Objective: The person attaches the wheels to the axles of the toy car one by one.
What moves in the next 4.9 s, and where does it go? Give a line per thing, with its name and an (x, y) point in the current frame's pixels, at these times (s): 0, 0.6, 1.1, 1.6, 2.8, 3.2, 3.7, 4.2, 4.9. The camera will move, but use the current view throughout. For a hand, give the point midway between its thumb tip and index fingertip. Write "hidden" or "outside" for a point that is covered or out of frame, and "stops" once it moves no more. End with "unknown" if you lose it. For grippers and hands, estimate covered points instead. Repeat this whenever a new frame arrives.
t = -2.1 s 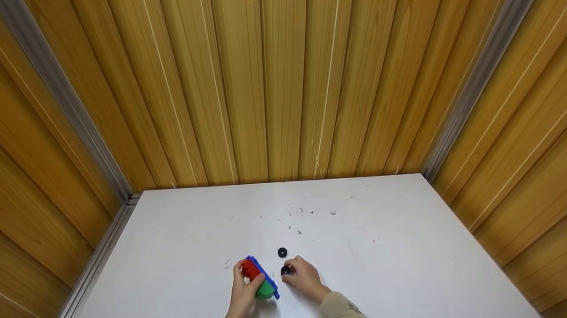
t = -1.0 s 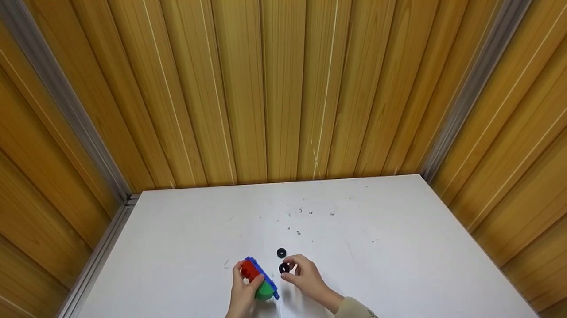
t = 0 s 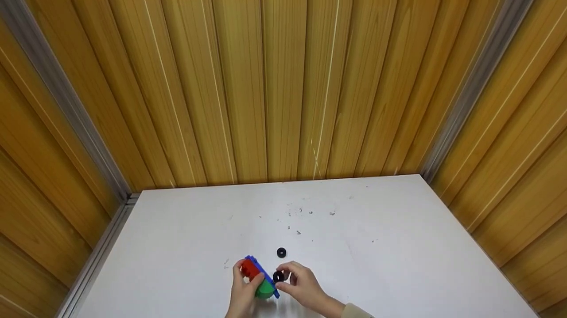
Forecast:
black toy wheel: (278, 276) (276, 282) (276, 282) (275, 282) (274, 285) (275, 286) (278, 288) stops
right hand: (280, 280) (278, 285) (277, 286) (277, 286) (275, 290) (275, 291) (279, 292) stops

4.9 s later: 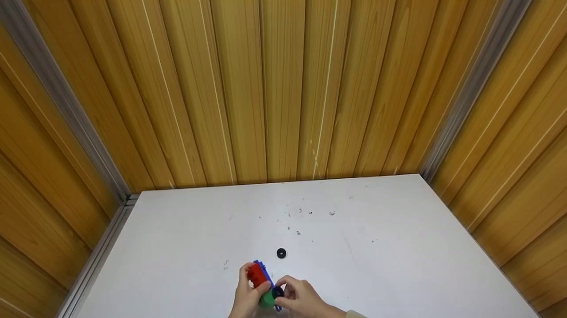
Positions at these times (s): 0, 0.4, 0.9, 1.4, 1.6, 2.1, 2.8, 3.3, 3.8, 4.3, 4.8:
red, green and blue toy car: (263, 283) (255, 283) (252, 283) (252, 283) (252, 283) (254, 283) (255, 283) (255, 283) (257, 284) (259, 285) (262, 284)
black toy wheel: (277, 292) (268, 290) (266, 289) (266, 290) (266, 290) (268, 290) (269, 289) (269, 290) (271, 291) (273, 292) (275, 293)
black toy wheel: (282, 253) (282, 253) (282, 253) (282, 253) (282, 253) (281, 253) (282, 252) (283, 253) (288, 258) (291, 262) (291, 257)
left hand: (266, 275) (255, 275) (252, 275) (253, 275) (253, 275) (256, 275) (257, 275) (257, 276) (258, 276) (261, 276) (265, 276)
right hand: (279, 296) (283, 288) (287, 264) (288, 259) (287, 258) (287, 255) (286, 256) (287, 257) (292, 263) stops

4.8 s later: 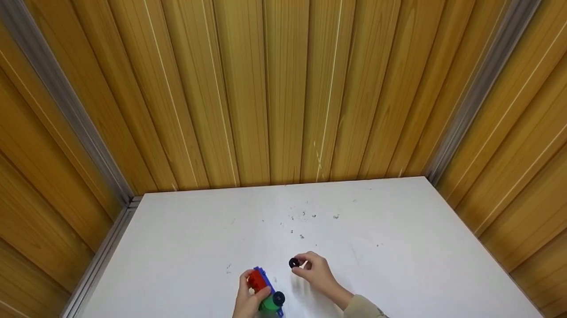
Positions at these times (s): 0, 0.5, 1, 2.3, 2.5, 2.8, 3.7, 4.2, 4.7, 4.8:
black toy wheel: (294, 262) (290, 264) (286, 265) (278, 270) (277, 271) stops
right hand: (298, 267) (294, 268) (290, 270) (280, 275) (279, 276) stops

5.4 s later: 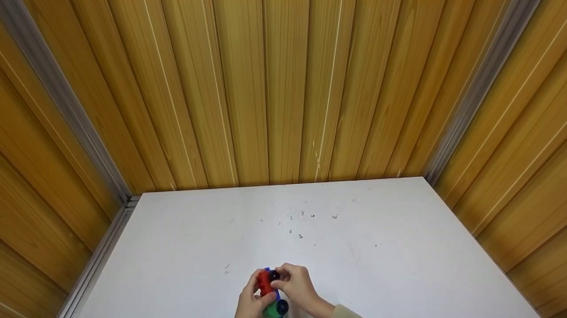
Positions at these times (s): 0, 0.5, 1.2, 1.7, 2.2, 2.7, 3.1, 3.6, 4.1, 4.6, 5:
black toy wheel: (274, 276) (273, 276) (277, 278) (277, 279) (279, 278) (280, 279) (280, 279) (284, 281) (286, 284) (290, 289) (292, 294)
left hand: (275, 285) (275, 286) (277, 287) (278, 287) (279, 287) (279, 288) (277, 288) (278, 288) (282, 292) stops
right hand: (276, 280) (275, 282) (278, 284) (279, 285) (281, 284) (282, 284) (283, 284) (285, 282) (285, 281) (285, 285) (289, 284)

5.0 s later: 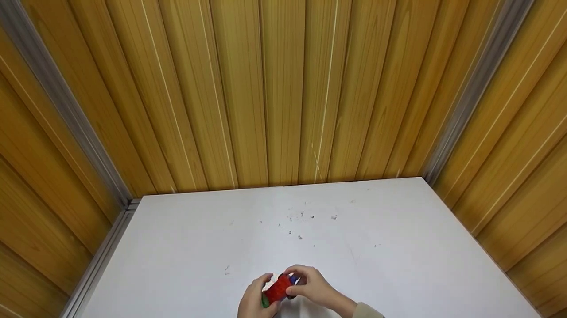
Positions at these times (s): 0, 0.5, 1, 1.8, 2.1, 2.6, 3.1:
red, green and blue toy car: (277, 290) (280, 286) (285, 287) (296, 272) (300, 262) (305, 257) hidden
black toy wheel: (291, 294) (296, 291) (301, 293) (307, 281) (310, 272) (314, 266) hidden
left hand: (282, 292) (279, 290) (284, 293) (293, 278) (295, 266) (299, 260) unknown
right hand: (288, 285) (297, 280) (304, 281) (314, 273) (316, 265) (320, 259) unknown

